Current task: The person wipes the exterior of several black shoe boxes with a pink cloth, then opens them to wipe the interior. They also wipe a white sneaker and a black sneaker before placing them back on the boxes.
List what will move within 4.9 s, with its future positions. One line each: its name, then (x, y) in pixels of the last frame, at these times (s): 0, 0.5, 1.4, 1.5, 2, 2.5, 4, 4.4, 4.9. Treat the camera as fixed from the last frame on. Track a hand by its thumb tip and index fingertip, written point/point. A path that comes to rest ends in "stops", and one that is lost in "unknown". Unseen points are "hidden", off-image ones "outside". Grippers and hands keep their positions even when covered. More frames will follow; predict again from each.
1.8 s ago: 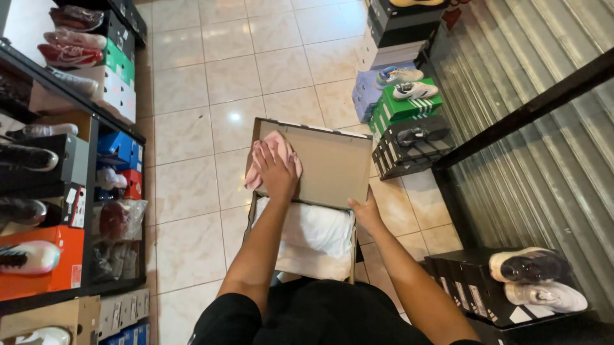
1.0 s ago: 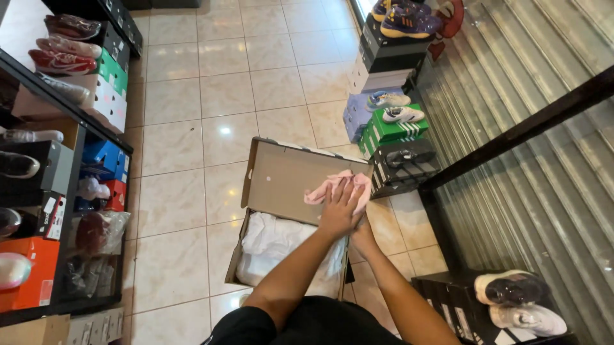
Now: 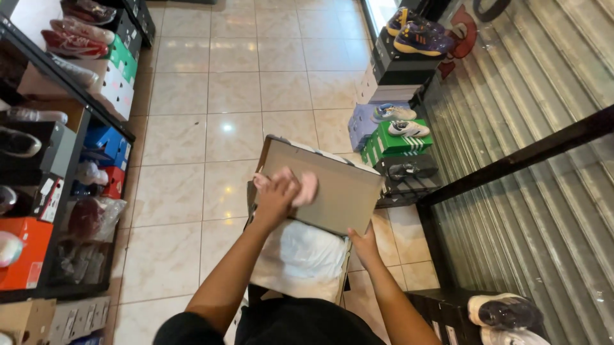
pink cloth: (290, 187) (212, 265) outside outside outside outside outside outside outside
black Adidas shoe box: (309, 218) (297, 257) (283, 288) (254, 324) outside outside outside outside hidden
left hand: (294, 201)/(294, 186) (230, 240)/(223, 243) outside outside outside outside outside outside outside
right hand: (346, 231)/(362, 214) (347, 253)/(360, 242) (339, 281)/(330, 278) (317, 308)/(305, 301) outside outside outside outside outside/(314, 344)

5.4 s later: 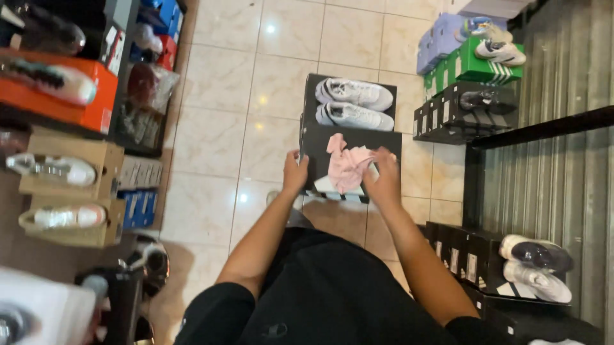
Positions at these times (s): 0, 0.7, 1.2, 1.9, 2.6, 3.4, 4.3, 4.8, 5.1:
pink cloth: (347, 165) (389, 140) (379, 124) (356, 140) (342, 142) (369, 153) (397, 161) (337, 213) (287, 213)
right hand: (361, 175)/(368, 155) (360, 153)/(367, 141) (352, 132)/(351, 126) (336, 128)/(341, 131) (340, 166)/(334, 158) (356, 181)/(348, 164) (404, 147)/(401, 151) (357, 209)/(357, 205) (310, 204)/(302, 206)

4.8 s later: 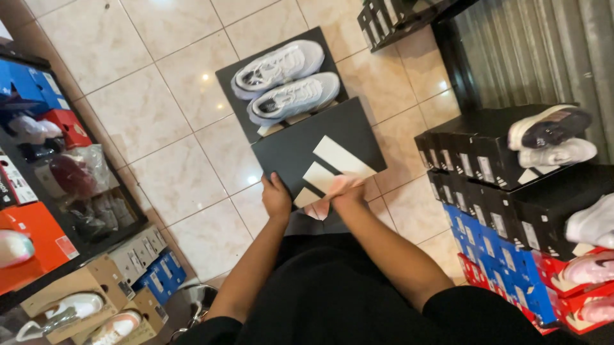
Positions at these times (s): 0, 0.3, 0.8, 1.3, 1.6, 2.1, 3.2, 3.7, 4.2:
pink cloth: (333, 195) (285, 230) (311, 200) (255, 158) (284, 211) (261, 129) (241, 79) (280, 87) (239, 205)
black Adidas shoe box: (319, 153) (319, 155) (306, 160) (314, 155) (319, 159) (310, 128) (304, 122) (304, 120) (309, 144)
left hand: (273, 173)/(268, 172) (271, 174)/(265, 171) (297, 213)/(301, 197) (256, 158)/(265, 160) (279, 196)/(288, 208) (262, 124)/(248, 118) (250, 72)/(242, 57) (303, 68)/(301, 54) (220, 198)/(231, 187)
right hand: (350, 180)/(348, 176) (301, 208)/(296, 213) (328, 192)/(320, 191) (344, 159)/(373, 118) (352, 158)/(377, 119) (356, 79)/(353, 69) (349, 102)/(349, 86) (350, 100)/(350, 85) (363, 129)/(363, 108)

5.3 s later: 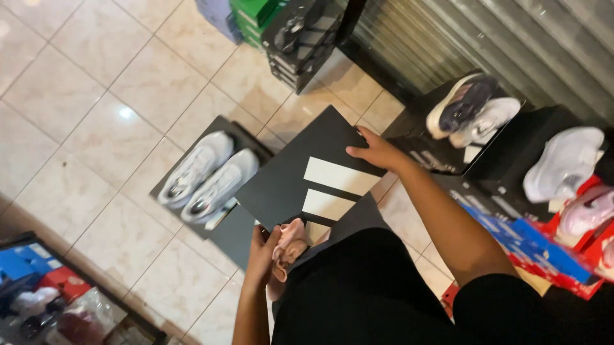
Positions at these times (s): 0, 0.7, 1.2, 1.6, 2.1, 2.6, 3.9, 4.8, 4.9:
pink cloth: (290, 244) (338, 136) (345, 143) (360, 136) (367, 139) (369, 137) (332, 165) (253, 190) (249, 197)
black Adidas shoe box: (312, 177) (355, 91) (356, 107) (373, 109) (375, 113) (378, 113) (369, 115) stops
black Adidas shoe box: (235, 240) (235, 240) (235, 240) (235, 240) (235, 240) (235, 240) (235, 240) (252, 233) (254, 234)
left hand: (275, 232)/(271, 229) (330, 125)/(328, 133) (341, 139)/(340, 139) (354, 129)/(353, 131) (361, 133)/(359, 139) (362, 131)/(360, 137) (296, 202)/(294, 192) (238, 267)/(239, 264) (236, 264)/(234, 264)
right hand: (344, 154)/(350, 133) (374, 68)/(376, 65) (376, 85)/(378, 77) (390, 92)/(391, 82) (394, 97)/(396, 86) (397, 99)/(399, 88) (338, 169)/(339, 166) (246, 204)/(240, 198) (239, 213)/(238, 206)

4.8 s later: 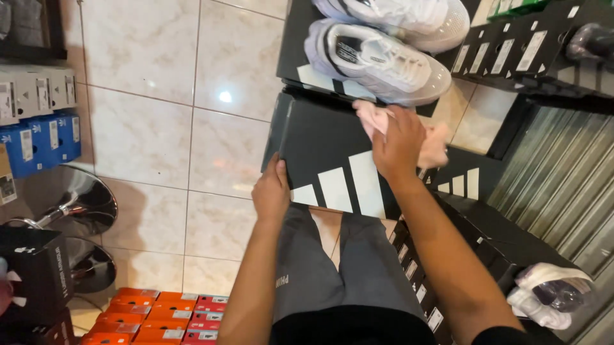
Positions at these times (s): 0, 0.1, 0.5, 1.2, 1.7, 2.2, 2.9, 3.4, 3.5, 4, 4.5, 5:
pink cloth: (403, 132) (389, 130) (333, 116) (352, 124) (348, 173) (342, 159) (424, 162) (325, 221) (304, 217) (317, 243) (290, 164) (264, 207)
black Adidas shoe box: (336, 158) (337, 161) (338, 166) (343, 172) (353, 169) (356, 170) (353, 173) (350, 170) (350, 170) (357, 178) (358, 172) (352, 180)
left hand: (281, 165)/(277, 157) (285, 161)/(275, 151) (287, 155)/(271, 146) (292, 151)/(276, 143) (285, 154)/(284, 138) (286, 149)/(288, 135) (291, 148)/(287, 135) (286, 151)/(281, 136) (286, 151)/(281, 136) (314, 235)/(310, 198) (290, 157)/(281, 155) (257, 193)/(261, 199)
right hand: (374, 131)/(376, 115) (358, 127)/(362, 118) (322, 125)/(307, 112) (359, 127)/(354, 128) (309, 193)/(298, 172) (302, 177)/(294, 156) (423, 170)/(419, 159) (356, 202)/(341, 193) (344, 201)/(323, 191) (318, 234)/(301, 246) (372, 189)/(412, 145) (370, 196)/(406, 154)

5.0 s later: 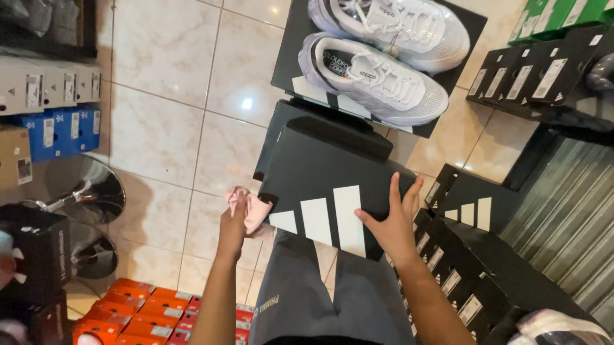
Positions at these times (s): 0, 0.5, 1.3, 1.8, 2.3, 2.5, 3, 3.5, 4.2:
pink cloth: (249, 211) (283, 193) (416, 114) (368, 97) (339, 102) (435, 161) (366, 173) (243, 194) (355, 261)
black Adidas shoe box: (336, 192) (353, 199) (360, 147) (362, 154) (355, 151) (363, 152) (366, 149) (348, 190) (477, 225)
left hand: (243, 196)/(248, 202) (318, 203)/(298, 169) (436, 136)/(434, 111) (383, 125)/(376, 91) (366, 127)/(354, 102) (438, 174)/(440, 158) (362, 187)/(365, 170) (247, 174)/(242, 141) (373, 231)/(357, 234)
right hand: (356, 211)/(399, 170) (468, 216)/(435, 178) (431, 176)/(445, 153) (425, 184)/(439, 161) (422, 194)/(437, 166) (425, 185)/(450, 154) (434, 202)/(454, 178) (386, 207)/(420, 198) (531, 211)/(506, 203)

